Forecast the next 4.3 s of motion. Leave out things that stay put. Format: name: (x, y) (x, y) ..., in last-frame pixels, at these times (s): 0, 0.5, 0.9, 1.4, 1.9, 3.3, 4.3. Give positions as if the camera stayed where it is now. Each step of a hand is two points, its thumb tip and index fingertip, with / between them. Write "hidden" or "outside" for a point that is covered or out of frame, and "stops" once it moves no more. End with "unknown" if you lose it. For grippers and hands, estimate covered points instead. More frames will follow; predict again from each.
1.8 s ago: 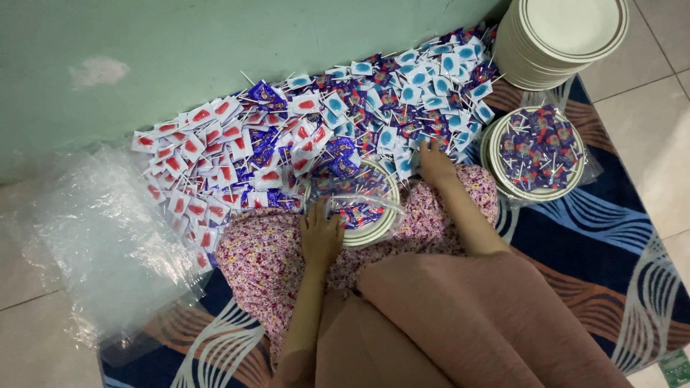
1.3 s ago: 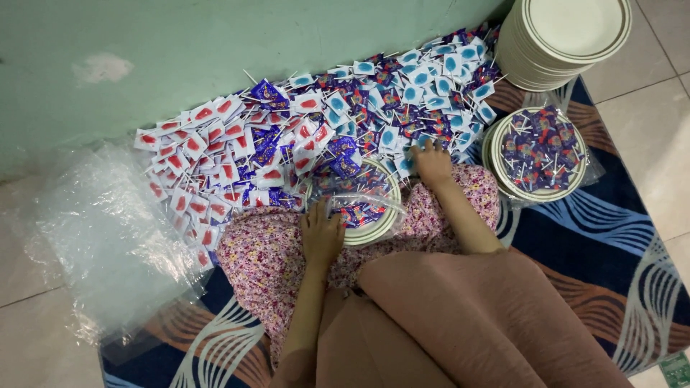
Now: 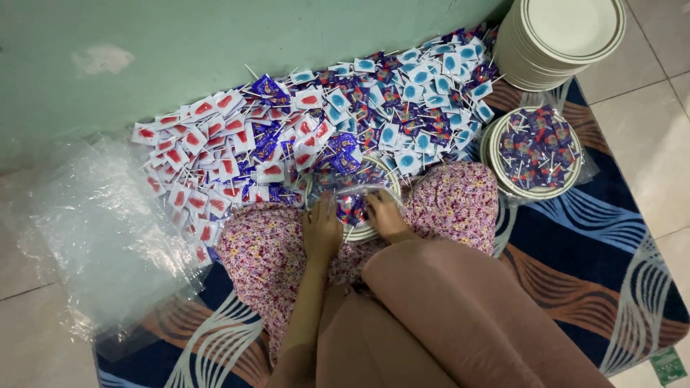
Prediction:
left hand: (335, 218)/(336, 199) (338, 218)/(336, 202) (336, 217)/(336, 195) (340, 218)/(340, 212) (336, 217)/(334, 213) (338, 215)/(338, 207) (338, 215)/(338, 208)
right hand: (366, 211)/(364, 201) (354, 220)/(351, 208) (350, 217)/(349, 202) (351, 225)/(352, 216) (362, 228)/(357, 221) (406, 178)/(400, 147) (409, 164)/(416, 144)

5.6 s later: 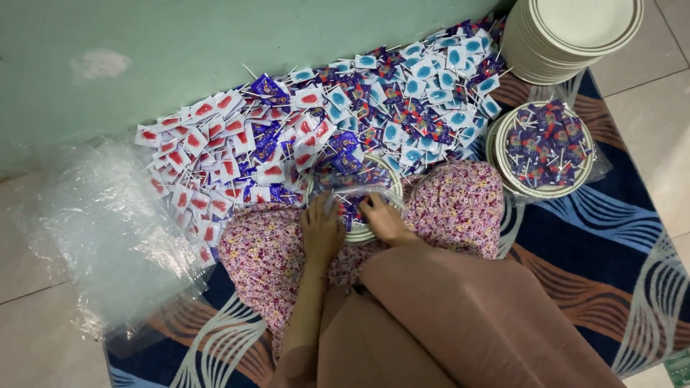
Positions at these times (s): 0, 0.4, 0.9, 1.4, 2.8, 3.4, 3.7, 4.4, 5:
small bunch of wrapped blue lollipops: hidden hidden hidden hidden hidden (447, 127) (409, 157) (354, 209) (358, 210)
left hand: (338, 220)/(338, 205) (340, 222)/(336, 198) (341, 219)/(338, 207) (343, 219)/(341, 217) (336, 218)/(335, 210) (336, 218)/(334, 210) (338, 216)/(336, 209) (342, 224)/(345, 221) (347, 224)/(343, 222)
right hand: (364, 218)/(360, 214) (360, 216)/(362, 207) (341, 217)/(338, 199) (372, 217)/(357, 216) (426, 152)/(421, 132) (449, 131)/(460, 111) (414, 164)/(416, 149) (360, 224)/(356, 221) (363, 222)/(365, 203)

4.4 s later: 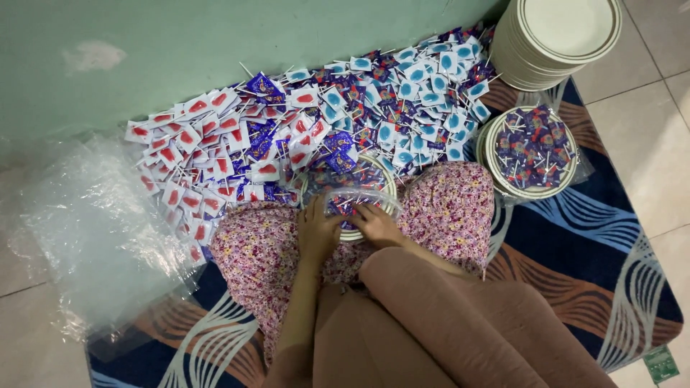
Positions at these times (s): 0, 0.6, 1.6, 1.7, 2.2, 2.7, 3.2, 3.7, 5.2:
small bunch of wrapped blue lollipops: hidden hidden hidden hidden hidden hidden (430, 135) (436, 129) (353, 212)
left hand: (338, 223)/(341, 220) (343, 223)/(339, 221) (334, 216)/(332, 212) stops
right hand: (356, 222)/(351, 220) (359, 221)/(360, 202) (398, 170)/(386, 165) (419, 150)/(410, 146) (408, 161)/(413, 126) (422, 157)/(418, 134) (424, 141)/(427, 129) (434, 132)/(438, 124) (361, 214)/(364, 211)

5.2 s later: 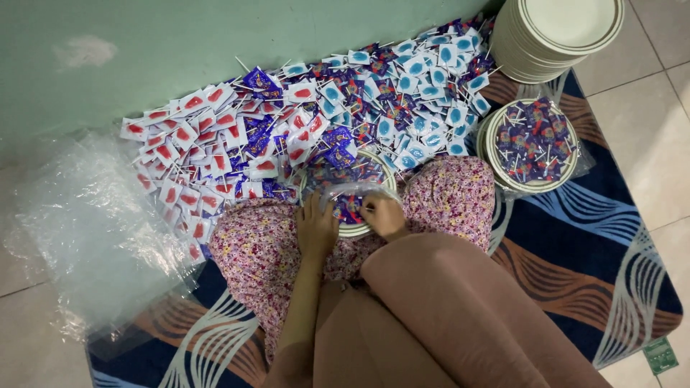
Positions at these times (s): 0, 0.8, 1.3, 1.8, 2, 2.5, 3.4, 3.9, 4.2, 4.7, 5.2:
wrapped blue lollipop: hidden hidden hidden hidden hidden (415, 145) (418, 145) (355, 203) (354, 201) (348, 203) (350, 205)
right hand: (360, 210)/(363, 207) (350, 220)/(356, 202) (344, 208)/(350, 198) (338, 192)/(356, 194) (351, 209)/(359, 198) (415, 146)/(413, 136) (406, 153)/(408, 146) (362, 210)/(361, 209) (367, 208)/(365, 206) (354, 216)/(346, 206) (348, 223)/(350, 201)

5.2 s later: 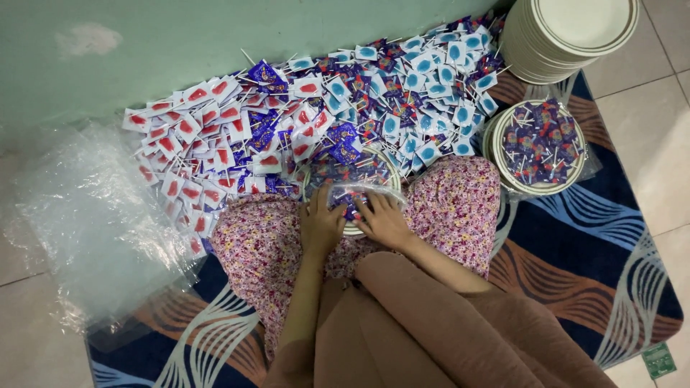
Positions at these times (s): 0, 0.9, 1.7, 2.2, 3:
right hand: (351, 220)/(354, 199) (358, 214)/(353, 205) (416, 164)/(433, 123) (409, 162)/(416, 141) (416, 157)/(416, 146)

